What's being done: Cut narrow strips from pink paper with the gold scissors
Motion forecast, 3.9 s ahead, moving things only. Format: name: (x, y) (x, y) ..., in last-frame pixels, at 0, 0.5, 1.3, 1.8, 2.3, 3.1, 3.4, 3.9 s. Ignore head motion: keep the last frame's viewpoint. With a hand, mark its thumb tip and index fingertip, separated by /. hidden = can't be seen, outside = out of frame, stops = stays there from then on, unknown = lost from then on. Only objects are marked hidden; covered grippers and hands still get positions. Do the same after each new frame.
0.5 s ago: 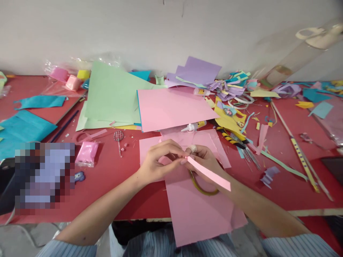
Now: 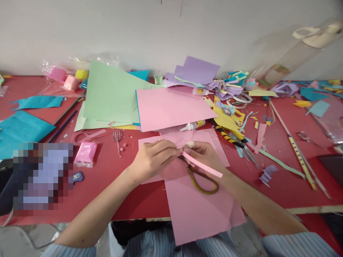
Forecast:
narrow pink paper strip: (202, 165) (169, 164) (171, 170) (191, 169) (190, 168) (196, 170) (200, 166) (199, 166)
left hand: (177, 153)/(179, 153) (178, 156)/(184, 151) (178, 155)/(178, 156) (177, 155)/(177, 155) (177, 154)/(178, 152) (179, 155)/(181, 154) (179, 157)/(181, 155) (181, 160)/(183, 157)

